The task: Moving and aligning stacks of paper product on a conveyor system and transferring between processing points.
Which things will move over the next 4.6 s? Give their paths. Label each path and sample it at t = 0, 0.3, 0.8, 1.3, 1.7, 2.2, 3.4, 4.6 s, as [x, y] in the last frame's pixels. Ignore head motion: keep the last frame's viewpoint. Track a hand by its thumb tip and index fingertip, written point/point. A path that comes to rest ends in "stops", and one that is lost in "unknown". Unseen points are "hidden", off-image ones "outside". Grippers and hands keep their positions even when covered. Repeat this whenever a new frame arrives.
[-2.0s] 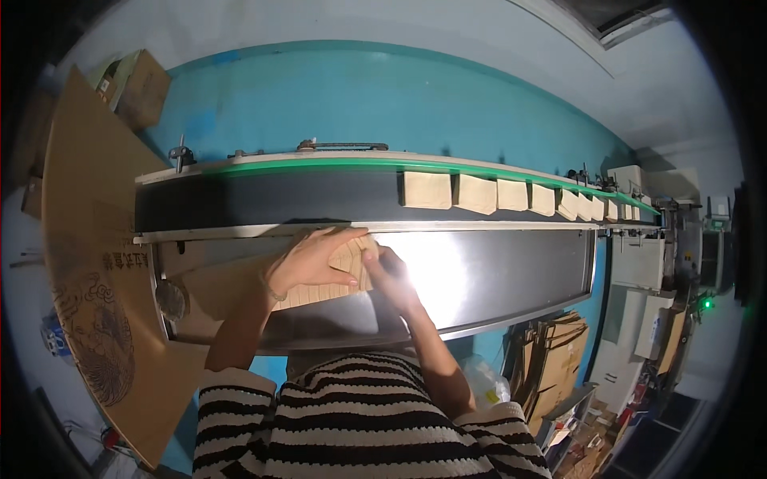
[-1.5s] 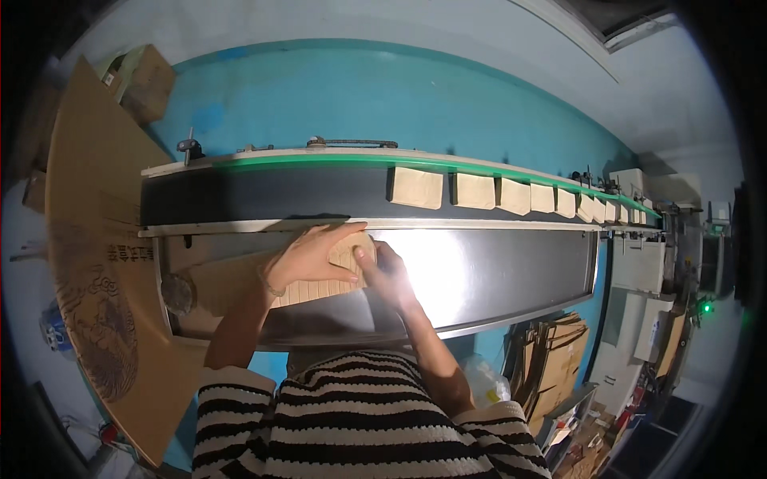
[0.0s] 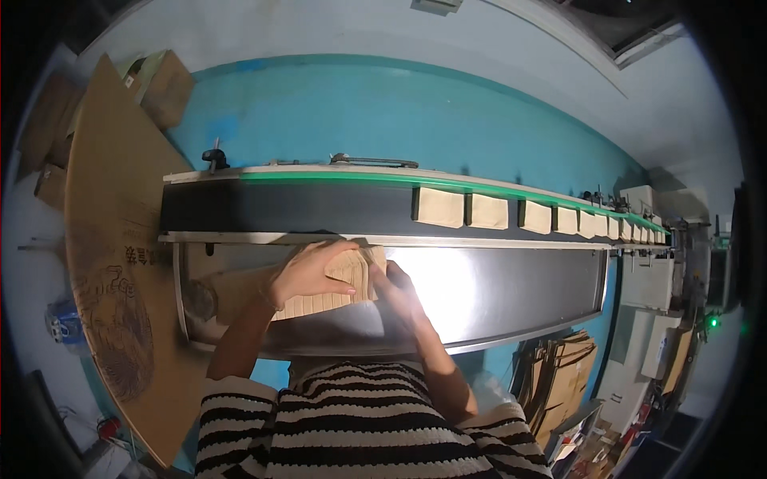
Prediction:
first row of tan folded paper: [300, 291] [297, 292] [284, 294] [276, 290] [271, 287] [273, 289] [253, 296] [235, 299]
small tan paper bundle: [376, 266] [405, 203] [405, 203] [405, 203] [405, 203] [405, 203] hidden hidden
small tan paper bundle: hidden hidden [376, 230] [422, 199] [422, 199] [422, 199] [422, 199] hidden
small tan paper bundle: hidden hidden hidden [349, 257] [419, 198] [419, 198] [419, 198] hidden
small tan paper bundle: hidden hidden hidden hidden [331, 261] [331, 194] [451, 210] [451, 210]
left hand: [354, 291]/[358, 246] [356, 289]/[359, 246] [334, 295]/[338, 253] [321, 289]/[328, 247] [316, 289]/[321, 242] [315, 289]/[318, 247] [296, 297]/[298, 253] [271, 298]/[273, 257]
right hand: [368, 267]/[369, 264] [382, 239]/[382, 245] [379, 236]/[374, 236] [353, 266]/[353, 266] [326, 262]/[334, 262] [332, 207]/[332, 208] [300, 269]/[311, 268] [278, 274]/[293, 275]

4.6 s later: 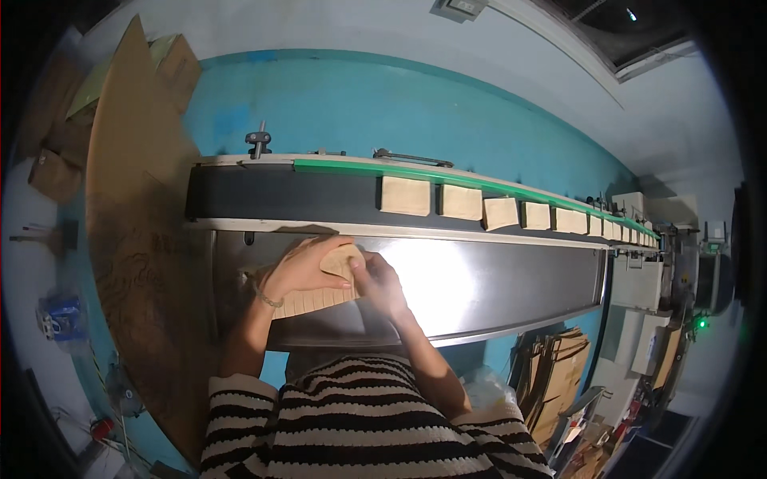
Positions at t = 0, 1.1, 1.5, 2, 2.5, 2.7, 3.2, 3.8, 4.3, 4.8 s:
first row of tan folded paper: [306, 287] [281, 283] [332, 270] [292, 282] [289, 281] [293, 283] [294, 275] [290, 268] stops
small tan paper bundle: hidden hidden hidden [360, 224] [457, 204] stops
small tan paper bundle: hidden hidden hidden hidden hidden hidden hidden [335, 203] [366, 195] [366, 195]
small tan paper bundle: hidden hidden hidden hidden hidden hidden hidden hidden [331, 263] [340, 191]
left hand: [348, 285]/[350, 245] [319, 281]/[321, 244] [348, 277]/[351, 238] [311, 289]/[313, 251] [282, 306]/[261, 300] [293, 314]/[261, 309] [323, 288]/[268, 267] [314, 281]/[264, 260] [319, 282]/[276, 259] [309, 279]/[279, 257]
right hand: [350, 262]/[357, 264] [323, 263]/[331, 261] [372, 227]/[370, 229] [334, 242]/[338, 237] [315, 266]/[318, 263] [326, 270]/[325, 268] [350, 227]/[347, 235] [338, 217]/[334, 221] [323, 266]/[328, 260] [311, 262]/[316, 260]

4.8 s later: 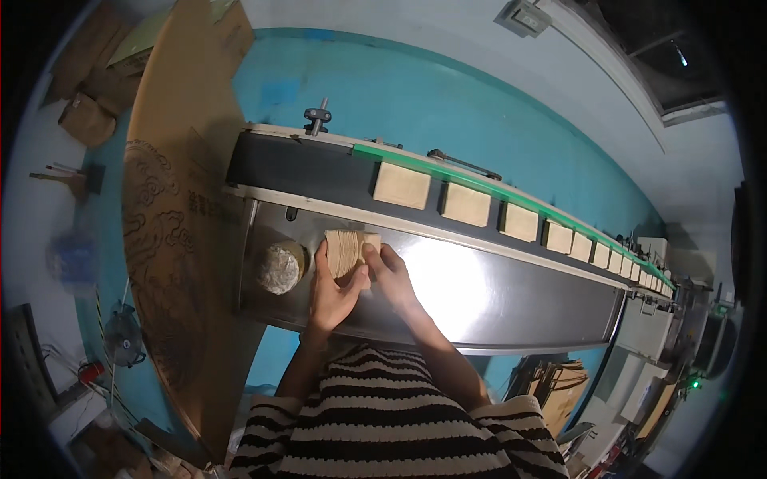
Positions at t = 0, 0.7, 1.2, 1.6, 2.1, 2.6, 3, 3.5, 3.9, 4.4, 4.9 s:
first row of tan folded paper: [343, 253] [346, 246] [401, 241] [398, 177] [430, 209] hidden hidden hidden hidden hidden hidden
round tape-wrapped weight: hidden hidden hidden hidden hidden [179, 472] [179, 472] outside outside outside hidden
small tan paper bundle: hidden hidden [422, 257] [461, 196] [484, 223] hidden hidden hidden hidden hidden hidden
left hand: [356, 268]/[328, 240] [363, 258]/[339, 231] [392, 251]/[383, 226] [380, 196]/[382, 171] [382, 354]/[381, 345] outside outside outside outside outside outside
right hand: [360, 251]/[363, 249] [372, 246]/[367, 247] [427, 251]/[423, 249] [448, 210]/[440, 216] [402, 358]/[399, 351] outside outside outside outside outside outside

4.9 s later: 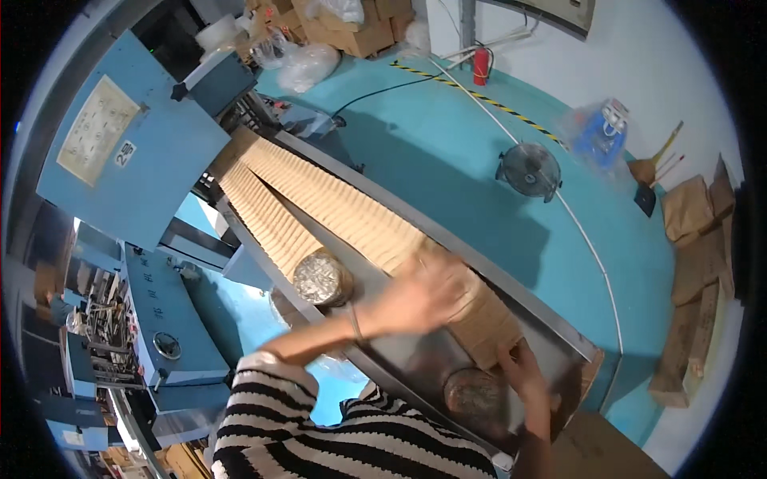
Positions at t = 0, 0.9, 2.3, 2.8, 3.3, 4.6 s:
second long row of tan folded paper: [372, 234] [391, 248] [479, 328] [487, 313] [469, 312] [495, 330]
left hand: [440, 298]/[447, 282] [295, 167]/[291, 166] [424, 270]/[396, 238] [393, 221]/[371, 211] [394, 317]/[400, 259] [402, 328]/[421, 274]
right hand: [495, 351]/[503, 338] [488, 325]/[494, 314] [541, 386]/[578, 374] [549, 382]/[609, 366] [509, 393]/[557, 356] [523, 426]/[570, 402]

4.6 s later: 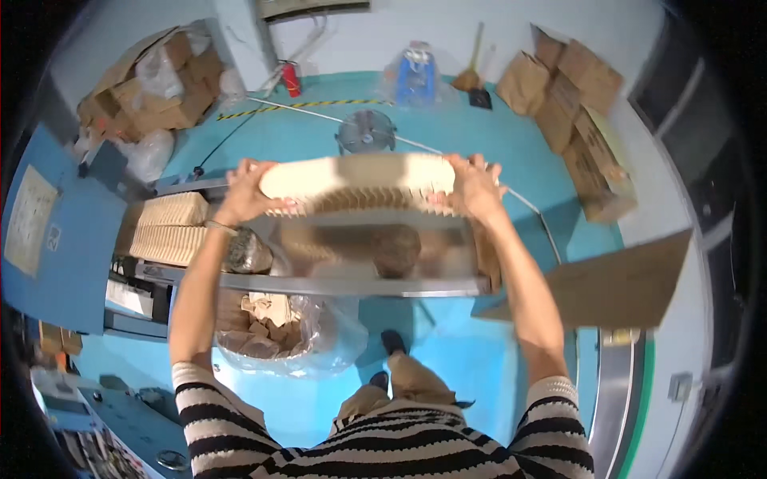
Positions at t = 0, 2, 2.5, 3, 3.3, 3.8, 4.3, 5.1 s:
second long row of tan folded paper: [360, 182] [642, 379] [639, 384] [645, 388] [644, 381] [645, 377] [649, 380] [644, 374]
small tan paper bundle: hidden hidden hidden [591, 434] [612, 461] stops
small tan paper bundle: hidden hidden hidden hidden [588, 427] [609, 441] stops
small tan paper bundle: hidden hidden hidden hidden hidden [658, 410] [665, 410] [665, 433]
left hand: [288, 209]/[274, 168] [644, 357]/[653, 345] [633, 425]/[635, 421] [638, 420]/[640, 417] [638, 415]/[641, 412] [639, 410]/[642, 407] stops
right hand: [431, 202]/[442, 159] [638, 422]/[628, 427] [631, 435]/[626, 435] [631, 429]/[626, 430] [636, 419]/[629, 421] [636, 417]/[629, 419] [635, 411]/[631, 413] [636, 417]/[630, 420]

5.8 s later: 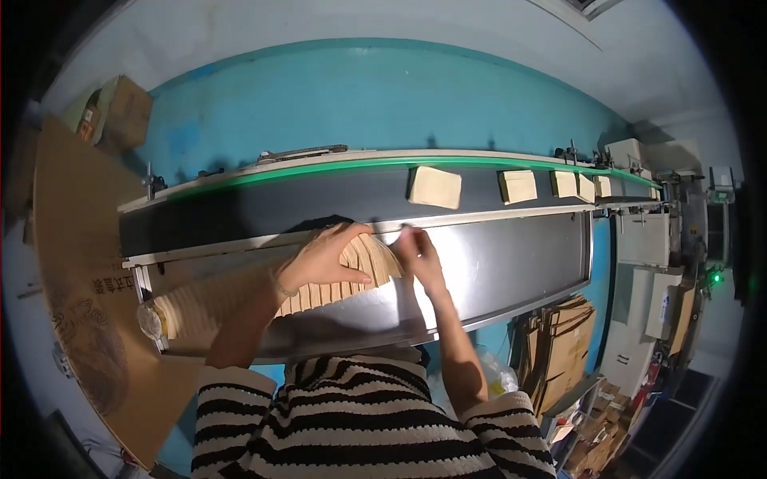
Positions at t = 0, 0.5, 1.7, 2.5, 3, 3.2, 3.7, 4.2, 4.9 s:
second long row of tan folded paper: [270, 292] [270, 286] [265, 291] [223, 310] [220, 308] [218, 305] [219, 306] [214, 306] [209, 309]
small tan paper bundle: hidden hidden [386, 241] [421, 210] stops
small tan paper bundle: hidden hidden hidden hidden [300, 270] [331, 245] [307, 266] [358, 194] [358, 194]
left hand: [366, 280]/[369, 232] [364, 280]/[368, 231] [360, 279]/[359, 229] [307, 299]/[307, 243] [300, 298]/[298, 246] [301, 298]/[300, 249] [303, 295]/[299, 246] [297, 296]/[292, 242] [281, 308]/[282, 260]
right hand: [401, 233]/[402, 233] [386, 232]/[392, 234] [384, 254]/[384, 251] [315, 265]/[330, 257] [304, 273]/[320, 263] [351, 244]/[349, 251] [317, 269]/[329, 265] [303, 267]/[322, 254] [319, 267]/[325, 268]

